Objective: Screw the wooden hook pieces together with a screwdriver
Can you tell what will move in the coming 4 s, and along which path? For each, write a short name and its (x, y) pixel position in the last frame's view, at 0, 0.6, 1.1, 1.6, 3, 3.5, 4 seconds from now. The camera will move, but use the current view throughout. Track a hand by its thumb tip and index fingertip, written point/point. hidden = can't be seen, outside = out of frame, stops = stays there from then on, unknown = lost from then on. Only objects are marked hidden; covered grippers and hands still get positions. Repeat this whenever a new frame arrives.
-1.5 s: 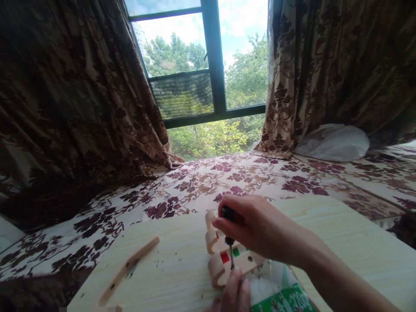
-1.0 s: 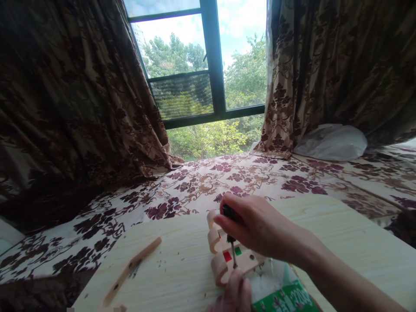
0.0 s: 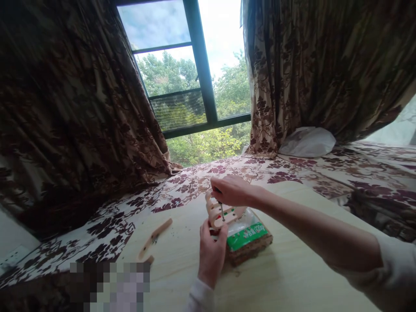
small black-handled screwdriver: (220, 203) (229, 246) (232, 274) (233, 275) (230, 273) (228, 275) (230, 270)
left hand: (223, 225)/(214, 220) (228, 270)/(226, 260) (238, 305)/(232, 279) (237, 307)/(229, 287) (225, 309)/(216, 291) outside/(215, 290) outside/(214, 289)
right hand: (214, 191)/(216, 192) (220, 231)/(223, 228) (215, 259)/(217, 246) (224, 259)/(223, 254) (216, 253)/(215, 244) (215, 252)/(215, 246) (216, 253)/(214, 241)

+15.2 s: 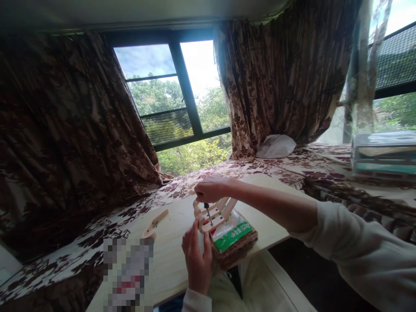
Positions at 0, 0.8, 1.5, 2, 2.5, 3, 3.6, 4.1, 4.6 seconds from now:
left hand: (205, 234)/(197, 220) (207, 235)/(198, 220) (206, 233)/(198, 218) (211, 247)/(208, 232) (227, 256)/(218, 234) (227, 255)/(216, 228) stops

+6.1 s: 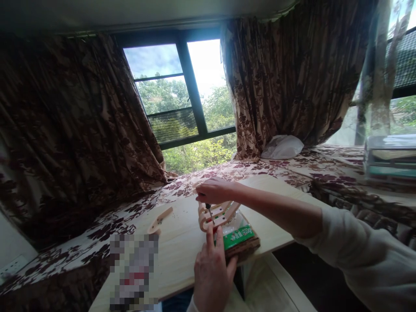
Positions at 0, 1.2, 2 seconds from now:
right hand: (198, 198)/(202, 198) (201, 207)/(202, 206) (202, 198)/(204, 198)

